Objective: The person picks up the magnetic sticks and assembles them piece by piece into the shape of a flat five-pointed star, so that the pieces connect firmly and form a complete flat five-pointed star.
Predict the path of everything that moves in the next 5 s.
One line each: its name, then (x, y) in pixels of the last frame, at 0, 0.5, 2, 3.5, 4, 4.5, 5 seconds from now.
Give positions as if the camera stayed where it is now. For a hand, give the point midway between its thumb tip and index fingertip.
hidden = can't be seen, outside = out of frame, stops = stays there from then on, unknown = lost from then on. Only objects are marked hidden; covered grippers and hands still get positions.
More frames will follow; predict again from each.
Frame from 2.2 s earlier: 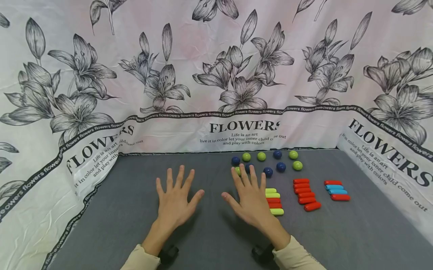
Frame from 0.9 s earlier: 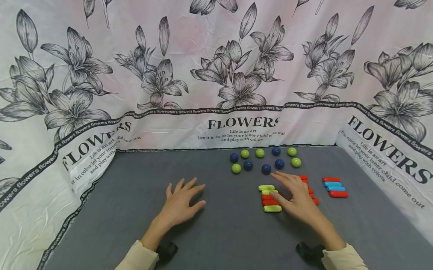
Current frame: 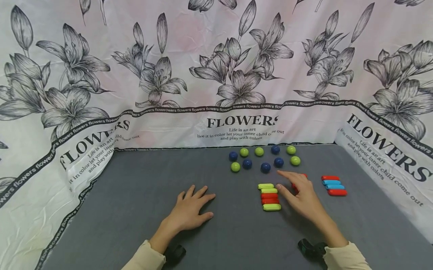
yellow-green magnetic stick: (272, 207) (272, 207) (241, 215) (197, 210) stops
green magnetic ball: (235, 167) (235, 167) (235, 167) (235, 167) (235, 166) (234, 171) (227, 179)
left hand: (217, 203) (234, 207) (241, 215) (202, 209) stops
right hand: (280, 179) (282, 177) (281, 177) (246, 168) (236, 166) (235, 169) (228, 179)

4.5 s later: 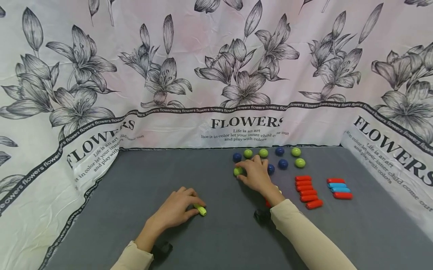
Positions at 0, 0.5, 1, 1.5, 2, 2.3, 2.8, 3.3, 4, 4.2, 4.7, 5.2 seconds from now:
green magnetic ball: (238, 172) (231, 180) (218, 215) (213, 218) (208, 219) (208, 219) (207, 219) (206, 218) (205, 213) stops
right hand: (239, 171) (232, 180) (219, 214) (214, 219) (214, 219) (215, 220) (215, 219) (226, 201) (234, 196) (234, 196) (234, 197) (236, 195)

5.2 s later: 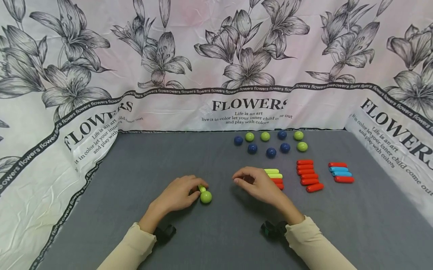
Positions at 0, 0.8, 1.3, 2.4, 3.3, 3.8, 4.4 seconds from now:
yellow-green magnetic stick: (202, 190) (203, 189) (203, 189) (202, 182) (200, 180) stops
yellow-green magnetic stick: (271, 171) (271, 171) (271, 171) (268, 171) (269, 171) (270, 165) (264, 162)
left hand: (208, 189) (209, 189) (208, 189) (212, 197) stops
right hand: (237, 180) (272, 159) (273, 163) (270, 170) (271, 171) (271, 165) (263, 161)

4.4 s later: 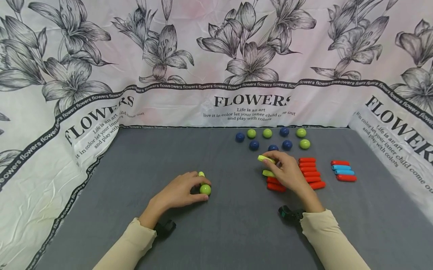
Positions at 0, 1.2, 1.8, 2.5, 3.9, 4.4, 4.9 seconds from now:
yellow-green magnetic stick: (266, 160) (225, 193) (220, 196) (212, 197) (211, 195) stops
right hand: (265, 159) (224, 194) (221, 198) (221, 200) (240, 175) (258, 159) (276, 148)

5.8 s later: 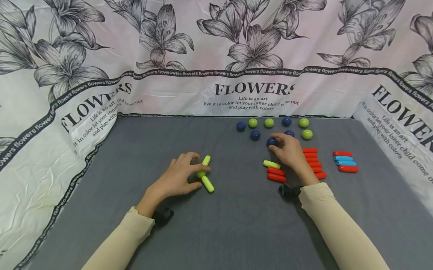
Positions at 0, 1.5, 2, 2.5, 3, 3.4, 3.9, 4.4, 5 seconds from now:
dark blue magnetic ball: (272, 143) (219, 189) (216, 193) (214, 194) (212, 195) (212, 195) (212, 194) (214, 195) (211, 192)
left hand: (210, 178) (214, 181) (212, 183) (210, 181) (209, 182) (210, 183) (210, 181) (220, 196) (218, 193)
right hand: (273, 141) (222, 190) (222, 191) (232, 180) (248, 165) (264, 158) (271, 160) stops

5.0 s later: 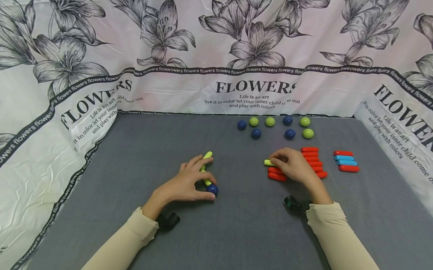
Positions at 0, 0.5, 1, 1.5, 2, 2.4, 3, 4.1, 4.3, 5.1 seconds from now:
yellow-green magnetic stick: (271, 163) (269, 163) (269, 158) (235, 183) (227, 186) (226, 186) (222, 182) stops
right hand: (273, 160) (272, 162) (271, 157) (237, 182) (227, 187) (227, 186) (259, 160) (270, 151) (268, 147) (253, 138)

